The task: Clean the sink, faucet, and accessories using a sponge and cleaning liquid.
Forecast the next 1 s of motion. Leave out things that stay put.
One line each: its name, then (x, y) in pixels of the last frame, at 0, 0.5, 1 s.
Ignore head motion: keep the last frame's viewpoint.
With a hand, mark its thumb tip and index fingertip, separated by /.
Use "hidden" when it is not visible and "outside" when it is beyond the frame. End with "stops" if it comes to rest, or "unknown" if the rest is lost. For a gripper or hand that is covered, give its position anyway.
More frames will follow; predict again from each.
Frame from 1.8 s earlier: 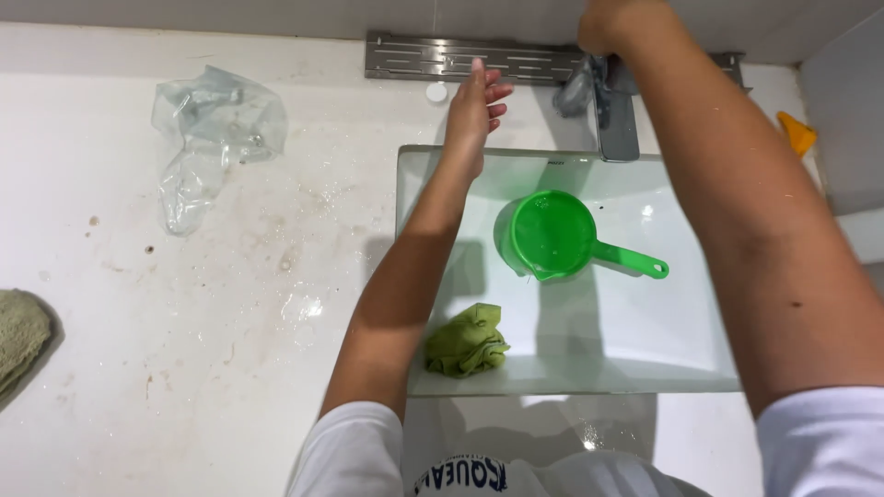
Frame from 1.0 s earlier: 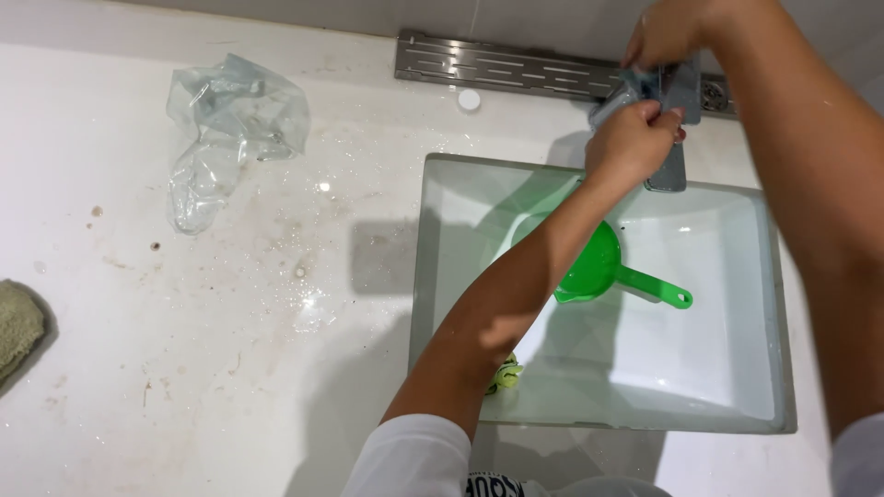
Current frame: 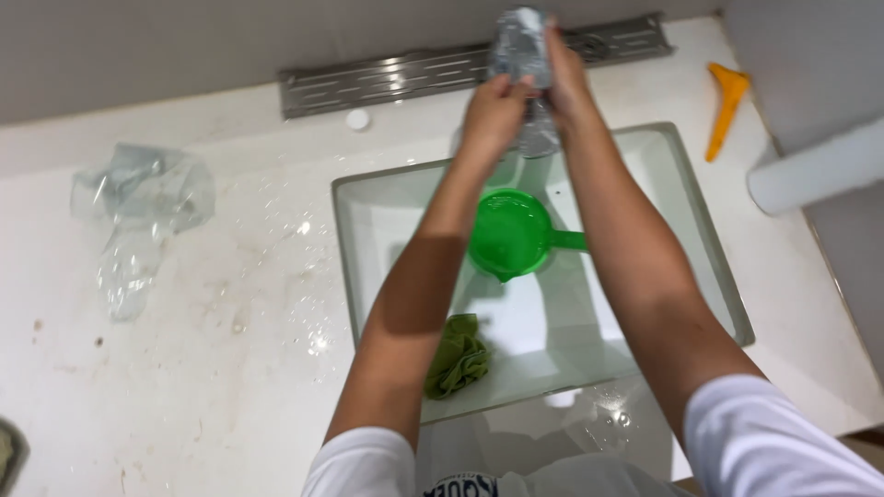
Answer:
left hand: (529, 76)/(532, 96) (509, 77)/(522, 101) (518, 83)/(526, 107)
right hand: (553, 26)/(524, 39) (541, 8)/(508, 32) (535, 54)/(520, 20)

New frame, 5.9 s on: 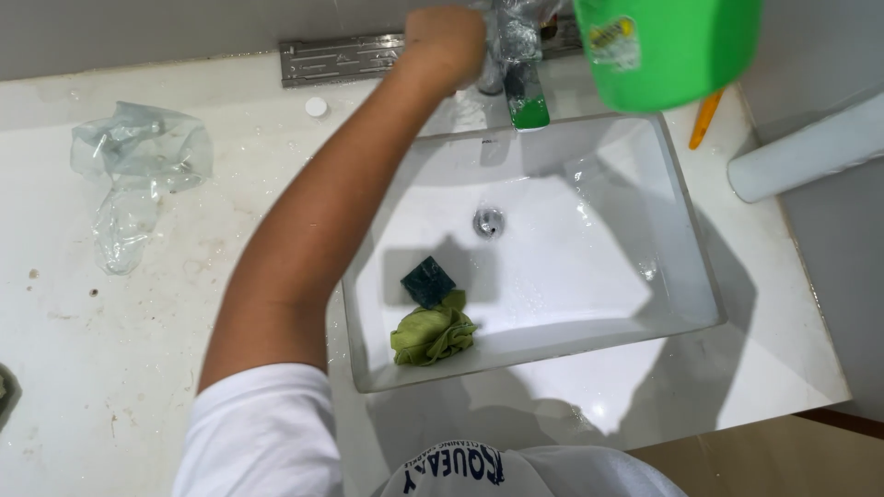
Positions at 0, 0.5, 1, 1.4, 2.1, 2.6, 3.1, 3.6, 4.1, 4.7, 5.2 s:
green plastic water dipper: hidden hidden (636, 202) (473, 244) (479, 256) (476, 254) (162, 224) (135, 268) (99, 270) stops
dark green scouring sponge: (428, 282) (428, 282) (428, 282) (428, 282) (428, 282) (428, 282) (398, 301) (404, 260) (422, 129) (429, 109) (479, 128)
chrome faucet lever handle: (518, 28) (518, 28) (518, 28) (518, 28) (497, 67) (511, 60) stops
left hand: (469, 65)/(466, 49) (524, 93)/(545, 65) (396, 170)/(374, 167) (357, 179)/(337, 138) (291, 162)/(255, 122) (467, 281)/(467, 266) (206, 285)/(189, 279) (202, 328)/(153, 300) (394, 191)/(373, 144) (420, 145)/(386, 113) (423, 154)/(385, 118)

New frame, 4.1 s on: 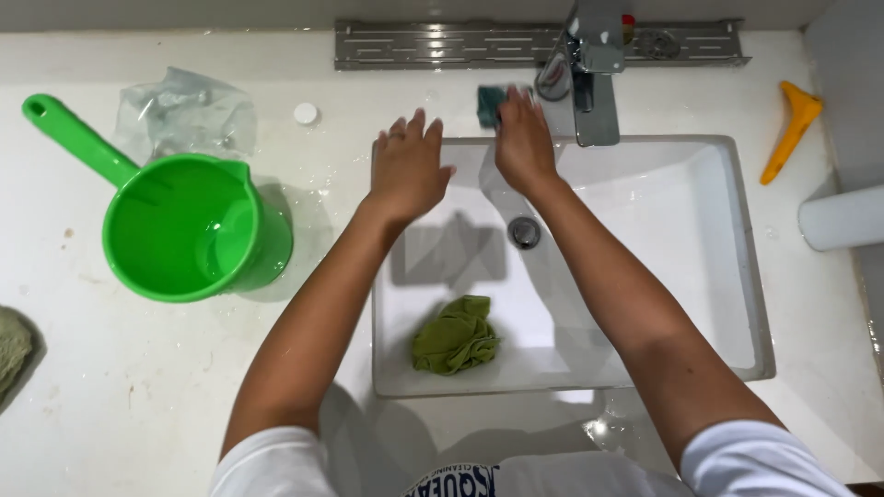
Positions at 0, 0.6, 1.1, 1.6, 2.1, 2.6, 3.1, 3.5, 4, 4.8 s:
dark green scouring sponge: (493, 106) (503, 84) (552, 108) (622, 85) (615, 43) (616, 54) (570, 52) (534, 49) (492, 47) (488, 84)
long slotted metal drain grate: (536, 44) (536, 44) (536, 44) (536, 44) (549, 16) (534, 8) (522, 23) (528, 21) (526, 19) (531, 30)
left hand: (451, 169)/(436, 119) (478, 125)/(447, 89) (480, 135)/(446, 94) (480, 130)/(455, 81) (476, 53)/(473, 28) (471, 18)/(464, 9) (477, 25)/(474, 11) (492, 22)/(488, 12) (496, 27)/(491, 8) (498, 26)/(491, 18)
right hand: (501, 124)/(500, 106) (520, 104)/(521, 79) (561, 130)/(548, 102) (580, 117)/(592, 87) (556, 81)/(558, 53) (570, 99)/(553, 62) (548, 79)/(551, 63) (539, 117)/(550, 83) (447, 74)/(488, 44) (481, 92)/(494, 50)

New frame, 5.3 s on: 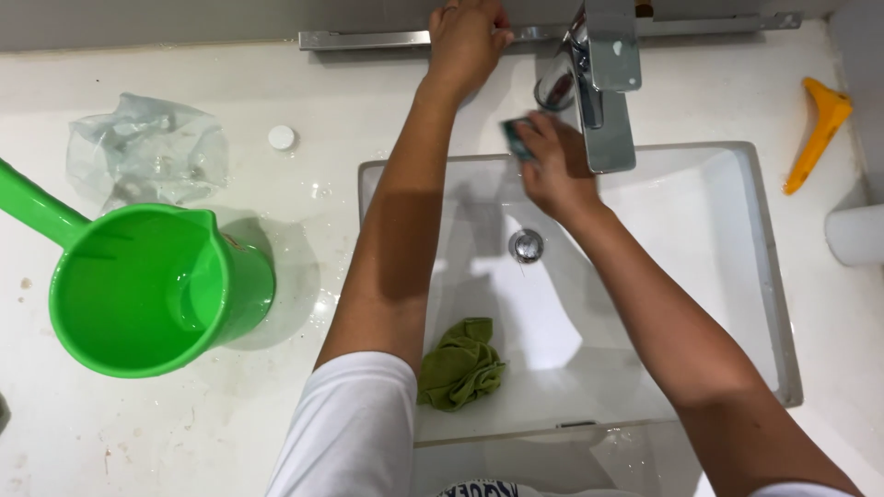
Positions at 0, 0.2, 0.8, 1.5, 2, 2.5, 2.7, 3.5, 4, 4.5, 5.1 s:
dark green scouring sponge: (518, 137) (498, 120) (501, 103) (505, 84) (512, 117) (588, 91) (614, 82) (604, 82) (655, 74) (610, 77) (611, 79)
chrome faucet lever handle: (613, 46) (613, 46) (613, 46) (613, 46) (613, 46) (613, 46) (613, 46) outside (598, 6) outside outside
left hand: (509, 31)/(499, 25) (507, 29)/(499, 23) (507, 29)/(500, 25) (508, 29)/(498, 28) (508, 31)/(500, 28) (497, 50)/(492, 47) (502, 53)/(497, 49) (588, 18)/(562, 12) (540, 18)/(542, 30) (516, 52)/(525, 71) (513, 158)/(508, 147)
right hand: (530, 155)/(518, 118) (500, 147)/(498, 114) (585, 88)/(584, 75) (477, 110)/(492, 71) (523, 142)/(511, 107) (553, 141)/(555, 105) (570, 133)/(589, 84) (588, 106)/(591, 71) (645, 99)/(651, 64) (605, 105)/(604, 70) (601, 106)/(601, 73)

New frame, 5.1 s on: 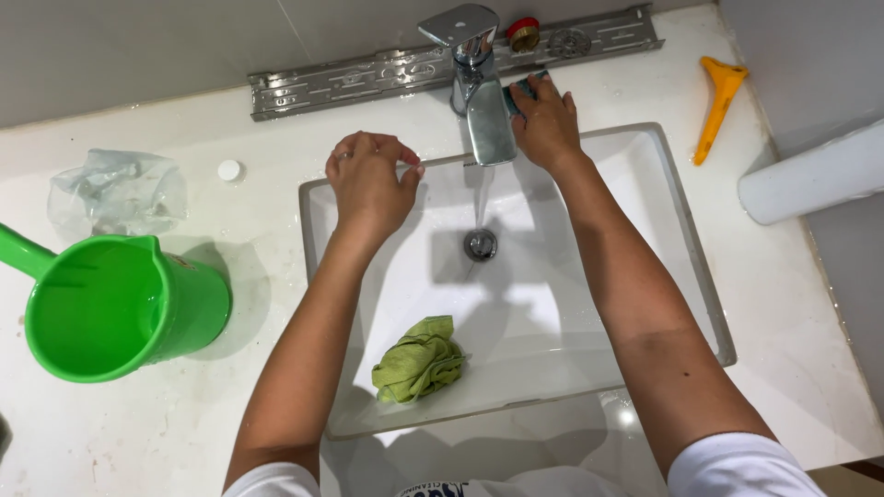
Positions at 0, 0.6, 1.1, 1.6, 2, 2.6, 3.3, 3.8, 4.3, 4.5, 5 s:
dark green scouring sponge: (522, 92) (525, 104) (535, 110) (504, 49) (487, 73) (509, 52) (502, 75) (516, 74) (507, 63) (504, 64) (512, 81)
chrome faucet lever handle: (459, 25) (459, 25) (459, 25) (483, 29) (486, 26) (479, 27) stops
left hand: (417, 175)/(414, 166) (481, 175)/(476, 139) (413, 101)/(387, 51) (480, 62)/(472, 13) (471, 51)/(475, 14) (470, 52)/(471, 9) (471, 56)/(478, 24) (471, 54)/(476, 19) stops
right hand: (517, 118)/(513, 88) (486, 156)/(496, 100) (546, 109)/(539, 100) (509, 48)/(513, 38) (504, 66)/(498, 50) (515, 51)/(509, 40) (477, 68)/(468, 9) (498, 62)/(477, 4) (513, 34)/(487, 9) (509, 36)/(485, 9) (497, 54)/(481, 11)

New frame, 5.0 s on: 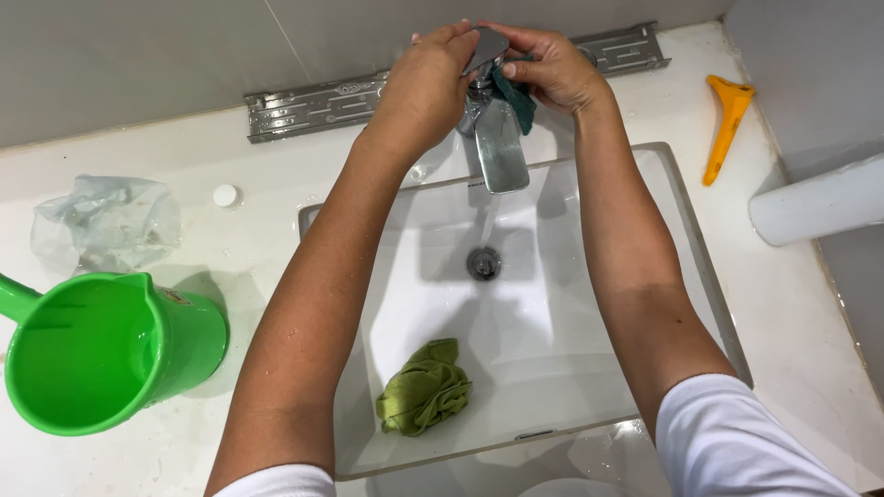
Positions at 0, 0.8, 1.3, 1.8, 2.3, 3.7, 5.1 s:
dark green scouring sponge: (515, 97) (511, 90) (506, 86) (530, 135) (543, 155) (499, 101) (505, 100)
left hand: (474, 72)/(477, 33) (468, 71)/(474, 33) (465, 70)/(469, 35) (463, 73)/(468, 34) (458, 69)/(472, 31) (482, 104)/(475, 82) (494, 98)/(466, 53)
right hand: (501, 70)/(484, 27) (514, 48)/(487, 40) (508, 52)/(482, 55) (522, 99)/(520, 92) (540, 136)/(533, 135) (479, 71)/(496, 24) (494, 74)/(501, 13)

